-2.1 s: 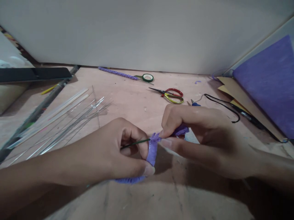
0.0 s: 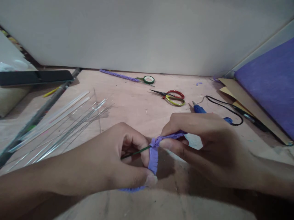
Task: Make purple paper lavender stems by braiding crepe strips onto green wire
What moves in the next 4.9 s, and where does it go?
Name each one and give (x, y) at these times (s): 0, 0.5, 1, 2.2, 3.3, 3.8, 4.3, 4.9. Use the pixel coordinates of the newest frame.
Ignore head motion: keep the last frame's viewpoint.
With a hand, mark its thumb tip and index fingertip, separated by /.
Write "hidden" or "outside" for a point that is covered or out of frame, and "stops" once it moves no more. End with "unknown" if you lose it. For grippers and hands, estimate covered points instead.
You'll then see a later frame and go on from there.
green wire stem with purple crepe strip: (155, 144) (156, 145) (156, 147) (154, 142) (158, 149) (158, 148) stops
left hand: (157, 185)/(142, 179) (159, 184)/(150, 182) (162, 185)/(140, 180) (157, 181)/(145, 172) (165, 184)/(147, 179) (163, 190)/(147, 177) (165, 188)/(147, 177) (163, 188)/(151, 174)
right hand: (163, 149)/(165, 150) (164, 151)/(167, 150) (173, 143)/(174, 157) (160, 145)/(161, 144) (161, 144)/(173, 154) (161, 149)/(171, 153) (163, 150)/(171, 151) (163, 151)/(170, 152)

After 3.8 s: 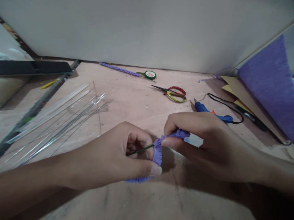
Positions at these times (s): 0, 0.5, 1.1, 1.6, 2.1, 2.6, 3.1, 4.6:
left hand: (162, 183)/(147, 171) (164, 182)/(147, 171) (162, 182)/(151, 168) (166, 172)/(150, 168) (164, 169)/(146, 165) (161, 170)/(146, 167) (158, 169)/(143, 167) (158, 175)/(146, 163)
right hand: (161, 144)/(171, 148) (163, 145)/(171, 146) (164, 146)/(171, 147) (163, 145)/(167, 144) (165, 140)/(174, 144) (162, 141)/(173, 146) (163, 135)/(184, 152) (165, 141)/(171, 142)

